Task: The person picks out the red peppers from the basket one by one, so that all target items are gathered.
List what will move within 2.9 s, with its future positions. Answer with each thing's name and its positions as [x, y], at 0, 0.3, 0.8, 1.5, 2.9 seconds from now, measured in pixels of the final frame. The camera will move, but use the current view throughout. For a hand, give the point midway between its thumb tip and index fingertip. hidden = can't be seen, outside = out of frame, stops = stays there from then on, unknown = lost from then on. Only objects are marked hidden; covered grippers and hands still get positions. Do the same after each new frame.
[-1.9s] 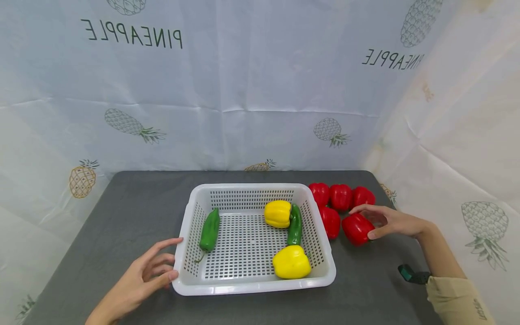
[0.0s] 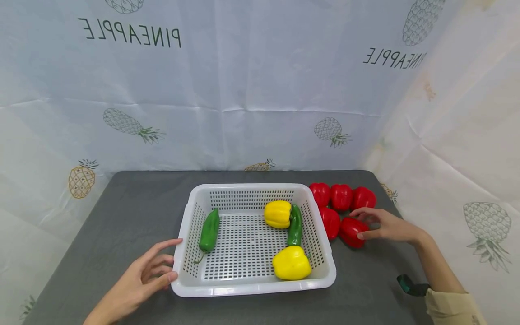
left hand: [176, 259] [176, 258] [176, 258] [175, 258] [163, 259]

